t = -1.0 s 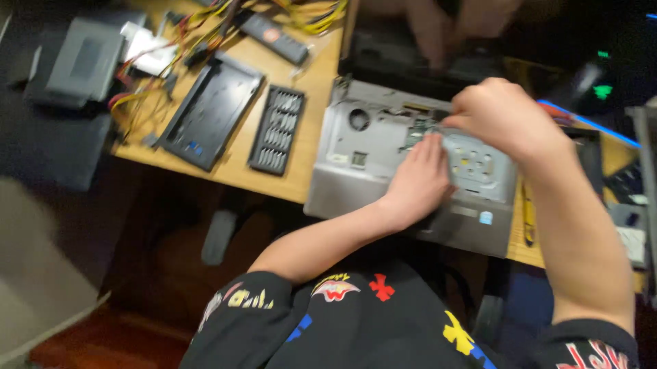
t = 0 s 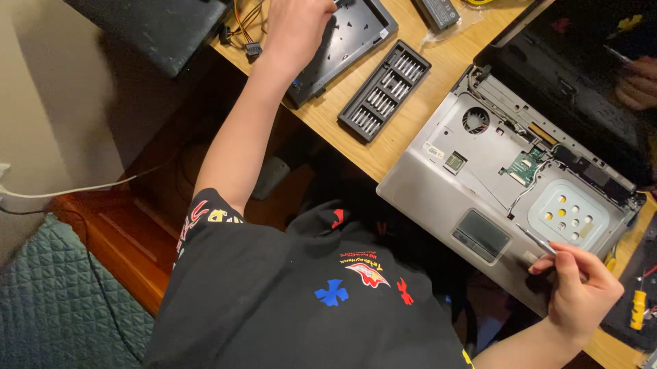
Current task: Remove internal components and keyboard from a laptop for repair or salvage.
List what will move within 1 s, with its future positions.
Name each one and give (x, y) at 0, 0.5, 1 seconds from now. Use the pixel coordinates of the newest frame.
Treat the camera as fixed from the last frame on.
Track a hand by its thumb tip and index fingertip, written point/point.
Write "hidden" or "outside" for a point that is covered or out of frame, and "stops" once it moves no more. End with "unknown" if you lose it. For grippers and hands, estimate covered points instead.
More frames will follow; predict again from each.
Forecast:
left hand: (328, 14)/(329, 9) (334, 20)/(333, 12) (344, 5)/(331, 9)

